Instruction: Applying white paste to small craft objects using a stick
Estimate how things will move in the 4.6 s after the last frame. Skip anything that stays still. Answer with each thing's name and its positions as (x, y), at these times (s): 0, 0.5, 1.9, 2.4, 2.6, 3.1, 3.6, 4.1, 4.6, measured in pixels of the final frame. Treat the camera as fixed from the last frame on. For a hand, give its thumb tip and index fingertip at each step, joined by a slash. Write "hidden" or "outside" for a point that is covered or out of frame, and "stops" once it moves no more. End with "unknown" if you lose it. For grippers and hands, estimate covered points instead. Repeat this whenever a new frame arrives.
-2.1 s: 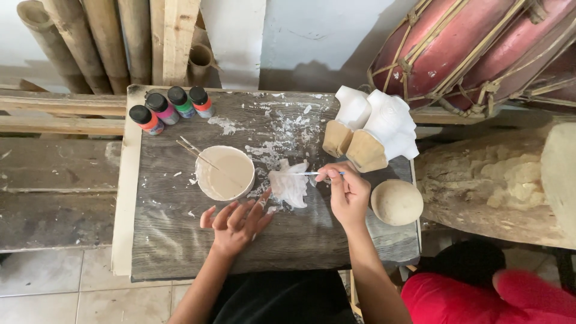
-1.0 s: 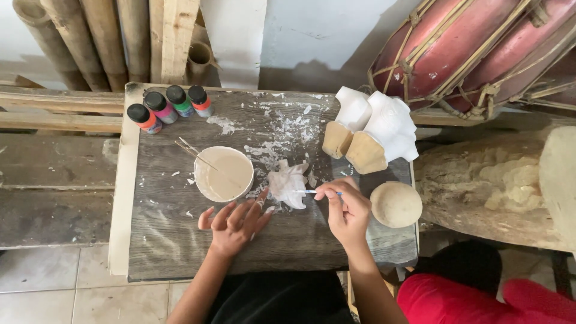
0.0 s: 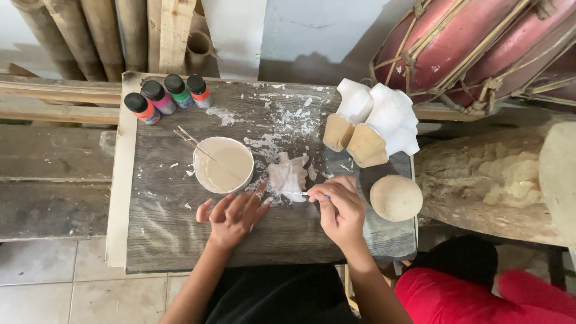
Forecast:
thin white brush with blue end: (308, 193) (303, 175) (326, 182) (319, 184) (324, 185) (327, 187) (330, 186) (336, 198) (335, 205)
right hand: (318, 190)/(307, 194) (307, 171)/(298, 175) (350, 182)/(335, 185) (341, 183)/(326, 188) (345, 183)/(331, 186) (351, 185)/(336, 191) (353, 186)/(339, 191) (358, 196)/(343, 201) (360, 202)/(344, 207)

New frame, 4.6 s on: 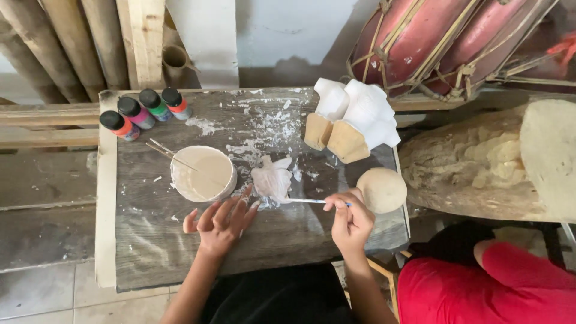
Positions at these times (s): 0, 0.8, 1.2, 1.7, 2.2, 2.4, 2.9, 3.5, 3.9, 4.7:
thin white brush with blue end: (316, 202) (318, 200) (314, 177) (314, 174) (314, 176) (318, 174) (320, 183) (316, 192) (319, 195) (215, 148)
left hand: (241, 208)/(245, 204) (248, 205)/(243, 196) (246, 206)/(244, 199) (245, 204)/(241, 195) (247, 204)/(238, 198) (249, 205)/(242, 197) (246, 206)/(247, 200) (247, 206)/(242, 200) (241, 207)/(243, 203) (240, 208)/(234, 197)
right hand: (339, 196)/(325, 203) (339, 194)/(326, 203) (335, 167)/(322, 176) (339, 170)/(325, 176) (339, 171)/(325, 177) (342, 169)/(328, 175) (345, 176)/(331, 185) (338, 185)/(325, 193) (340, 189)/(325, 198) (214, 157)/(214, 157)

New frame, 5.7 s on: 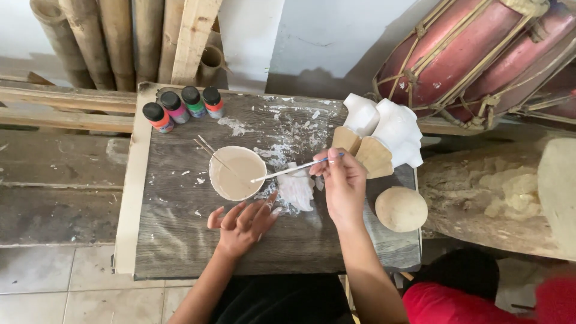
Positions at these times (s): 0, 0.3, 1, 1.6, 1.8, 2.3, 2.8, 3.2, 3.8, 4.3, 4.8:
thin white brush with blue end: (295, 168) (334, 181) (336, 194) (332, 200) (329, 179) (331, 181) (327, 189) (326, 189) (322, 190) (320, 167) (317, 165)
left hand: (270, 215)/(271, 207) (270, 215)/(268, 202) (271, 212)/(268, 200) (272, 213)/(271, 202) (274, 212)/(271, 199) (273, 210)/(268, 202) (274, 212)/(269, 201) (277, 212)/(268, 203) (289, 217)/(265, 203) (296, 216)/(269, 203) (294, 212)/(271, 201)
right hand: (333, 151)/(321, 157) (370, 174)/(359, 178) (362, 186)/(347, 192) (362, 192)/(346, 197) (354, 174)/(340, 177) (355, 177)/(339, 180) (354, 183)/(339, 189) (348, 181)/(335, 188) (343, 181)/(330, 190) (333, 155)/(323, 163) (331, 152)/(321, 161)

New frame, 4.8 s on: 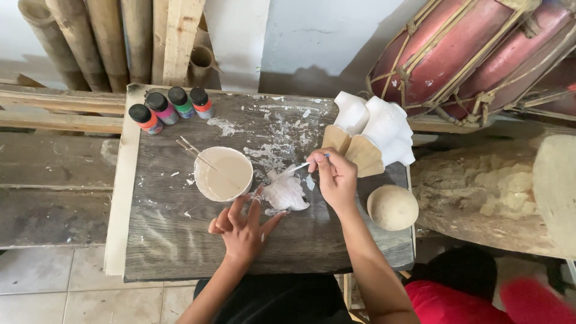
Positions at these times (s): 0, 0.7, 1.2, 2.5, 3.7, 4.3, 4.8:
thin white brush with blue end: (303, 165) (298, 163) (307, 172) (321, 166) (354, 192) (345, 195) (348, 187)
small paste-coated torso piece: (284, 191) (284, 191) (286, 189) (298, 187) (294, 183) stops
left hand: (283, 212)/(259, 201) (284, 212)/(258, 204) (286, 211)/(261, 202) (300, 208)/(277, 197) (282, 207)/(290, 200) (275, 205)/(284, 203) (280, 206)/(285, 203)
right hand: (317, 152)/(307, 160) (313, 152)/(303, 160) (320, 159)/(309, 168) (335, 163)/(325, 166) (388, 193)/(368, 197) (375, 190)/(357, 196) (380, 183)/(362, 187)

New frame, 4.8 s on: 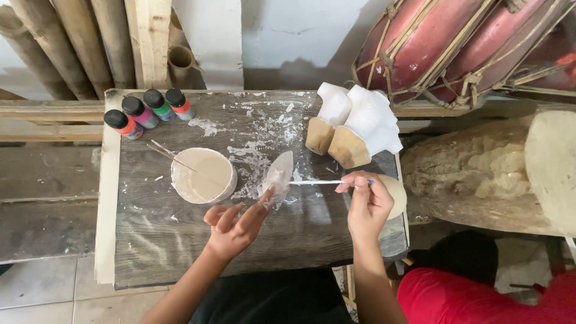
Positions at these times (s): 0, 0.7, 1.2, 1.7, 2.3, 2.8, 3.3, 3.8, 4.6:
thin white brush with blue end: (329, 182) (328, 185) (326, 191) (331, 184) (335, 174) (333, 176) (329, 173) (304, 172) (298, 166)
small paste-coated torso piece: (277, 178) (277, 180) (276, 180) (274, 182) (275, 184) (277, 186) (281, 189) stops
left hand: (265, 205)/(270, 201) (259, 206)/(266, 206) (256, 204)/(261, 207) (252, 204)/(260, 209) (255, 206)/(256, 212) (253, 211)/(256, 217) (258, 214)/(265, 223) (263, 210)/(269, 220) (262, 211)/(266, 221)
right hand: (361, 176)/(344, 181) (361, 179)/(344, 185) (357, 186)/(342, 191) (363, 184)/(347, 187) (366, 177)/(348, 179) (360, 175)/(343, 179) (359, 169)/(341, 174) (319, 151)/(310, 165) (309, 141)/(305, 159)

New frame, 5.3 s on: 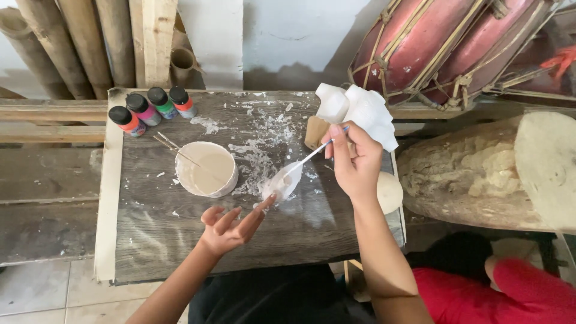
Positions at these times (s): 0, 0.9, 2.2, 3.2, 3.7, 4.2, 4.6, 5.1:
thin white brush with blue end: (314, 153) (315, 158) (332, 144) (362, 169) (336, 175) (318, 181) stops
small paste-coated torso piece: (283, 183) (283, 181) (277, 166) (284, 165) (285, 160) (281, 161) stops
left hand: (261, 201)/(268, 211) (260, 205)/(268, 210) (260, 189)/(262, 187) (267, 158)/(274, 161) (271, 180)/(282, 154) (267, 176)/(277, 151) (273, 175)/(277, 150) (271, 173)/(274, 152)
right hand: (334, 126)/(322, 146) (335, 135)/(322, 152) (363, 124)/(345, 139) (400, 158)/(381, 169) (360, 168)/(346, 174) (341, 175)/(328, 181) (338, 182)/(326, 187) (338, 185)/(326, 188)

